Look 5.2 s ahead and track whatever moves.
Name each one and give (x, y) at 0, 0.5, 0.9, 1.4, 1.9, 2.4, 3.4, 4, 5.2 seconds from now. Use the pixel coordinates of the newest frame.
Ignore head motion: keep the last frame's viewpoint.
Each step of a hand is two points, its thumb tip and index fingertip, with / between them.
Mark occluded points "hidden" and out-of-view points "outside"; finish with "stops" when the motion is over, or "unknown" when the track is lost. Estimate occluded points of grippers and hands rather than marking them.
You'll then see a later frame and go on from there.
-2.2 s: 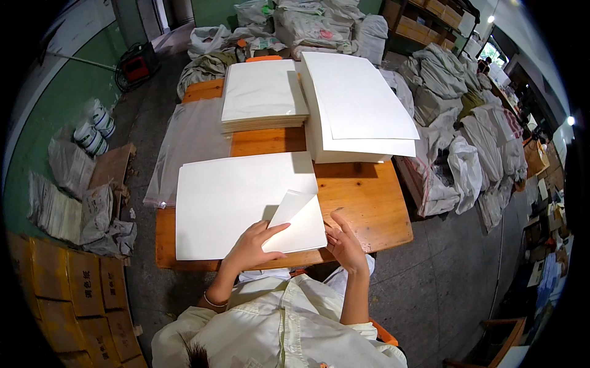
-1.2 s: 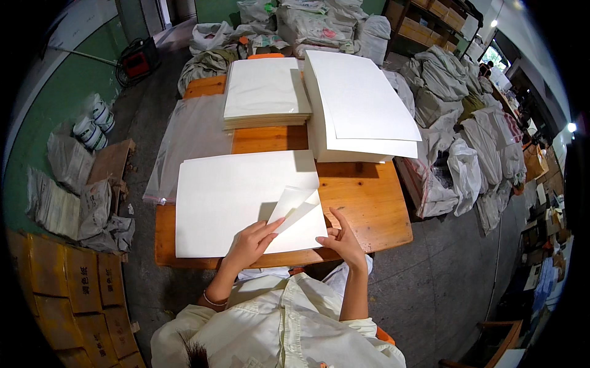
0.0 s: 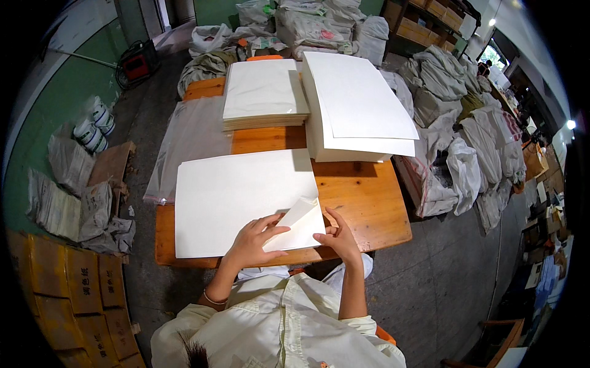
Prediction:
left hand: (284, 250)/(289, 228) (278, 242)/(284, 226) (279, 242)/(283, 225) (281, 245)/(289, 228) (273, 233)/(281, 219) (284, 248)/(290, 225) (272, 234)/(281, 217) (271, 234)/(283, 217) (282, 244)/(291, 223)

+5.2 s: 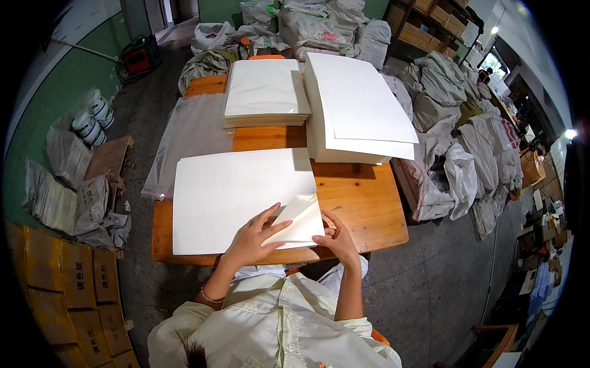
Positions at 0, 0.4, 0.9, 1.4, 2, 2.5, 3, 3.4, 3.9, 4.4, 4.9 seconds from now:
left hand: (280, 243)/(290, 222) (282, 248)/(292, 226) (275, 235)/(285, 221) (283, 250)/(289, 230) (279, 242)/(291, 229) (277, 239)/(287, 226) (271, 232)/(286, 221) (283, 254)/(292, 229) (270, 231)/(287, 219) (278, 240)/(290, 224) (280, 243)/(293, 228)

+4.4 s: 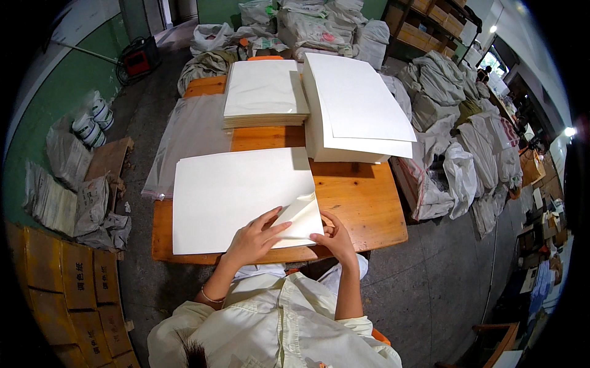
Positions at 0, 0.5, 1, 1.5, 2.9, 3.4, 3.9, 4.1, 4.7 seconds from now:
bunch of white paper sheets: (244, 200) (244, 199) (244, 199) (244, 200) (245, 179) (254, 192) (252, 189) (253, 195) (270, 205)
left hand: (277, 239)/(290, 223) (279, 242)/(292, 227) (278, 240)/(291, 225) (276, 237)/(289, 222) (155, 187)/(146, 175) (169, 203)/(168, 188) (172, 207)/(168, 184) (171, 205)/(169, 184) (188, 185)/(186, 175)
right hand: (311, 237)/(319, 213) (311, 236)/(319, 212) (312, 238)/(319, 212) (312, 232)/(319, 213) (331, 203)/(330, 192) (326, 210)/(328, 191) (329, 215)/(331, 191) (322, 220)/(325, 199) (345, 236)/(343, 232)

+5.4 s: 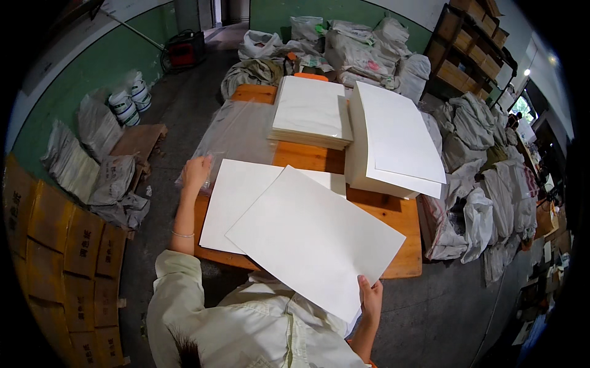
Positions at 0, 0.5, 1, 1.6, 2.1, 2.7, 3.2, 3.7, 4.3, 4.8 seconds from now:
bunch of white paper sheets: (312, 237) (312, 239) (351, 248) (358, 271) (341, 298) (330, 299) (338, 281) (329, 275) (324, 273) (316, 270)
clear plastic bag: (230, 140) (246, 137) (243, 198) (262, 293) (276, 249) (276, 246) (272, 247) (272, 254) (270, 257) (277, 259)
left hand: (210, 157)/(207, 166) (215, 120)/(217, 129) (194, 215)/(204, 224) (238, 241)/(228, 223) (257, 239)/(255, 231) (275, 229)/(272, 229) (269, 238)/(271, 234) (249, 253)/(249, 244) (253, 244)/(254, 232) (260, 240)/(265, 227)
right hand: (361, 277)/(359, 272) (359, 280)/(358, 273) (388, 298)/(383, 290) (393, 319)/(387, 311) (401, 326)/(395, 319) (393, 321)/(388, 317) (391, 312)/(388, 307) (376, 316)/(372, 310) (365, 318)/(360, 312) (358, 315)/(353, 308)

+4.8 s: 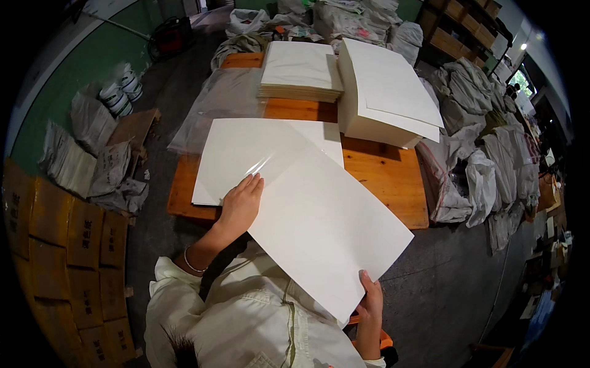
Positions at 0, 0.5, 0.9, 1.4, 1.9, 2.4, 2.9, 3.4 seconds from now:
bunch of white paper sheets: (315, 221) (306, 219) (295, 209) (287, 201) (272, 185) (277, 179) (295, 161) (293, 168)
clear plastic bag: (254, 158) (255, 158) (262, 168) (269, 179) (268, 181) (278, 181) (295, 167) (290, 172)
left hand: (255, 193)/(259, 180) (253, 188)/(266, 169) (253, 191)/(272, 171) (272, 213)/(293, 188) (295, 239)/(315, 212) (302, 259)/(322, 235) (249, 229)/(244, 224) (235, 235)/(244, 241)
right hand: (365, 270)/(359, 265) (360, 270)/(353, 263) (351, 262)/(344, 256) (333, 256)/(328, 245) (309, 243)/(304, 229) (307, 237)/(296, 228) (297, 226)/(291, 215) (257, 250)/(256, 241)

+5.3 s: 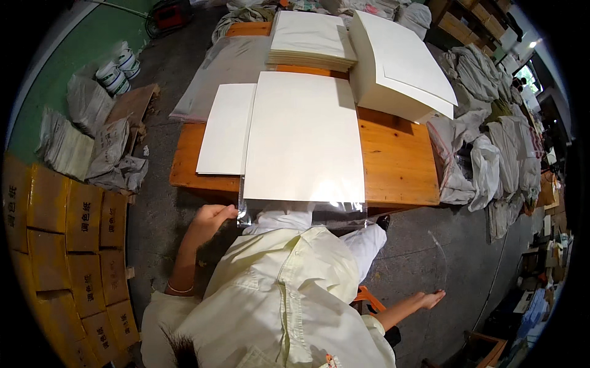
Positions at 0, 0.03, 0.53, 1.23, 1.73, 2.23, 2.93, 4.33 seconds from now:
bunch of white paper sheets: (305, 135) (305, 135) (305, 135) (303, 125) stops
clear plastic bag: (305, 142) (306, 142) (304, 142) (303, 128) stops
left hand: (234, 209)/(237, 212) (231, 209)/(232, 208) (241, 204)/(240, 191) (230, 149)/(232, 147) (235, 165)/(236, 164) (240, 191)/(239, 187) (237, 188)/(239, 187) (241, 171)/(238, 172)
right hand: (446, 290)/(444, 288) (443, 289)/(443, 289) (365, 212)/(375, 195) (385, 162)/(384, 162) (375, 178)/(373, 178) (362, 205)/(364, 201) (360, 203)/(362, 201) (361, 183)/(367, 184)

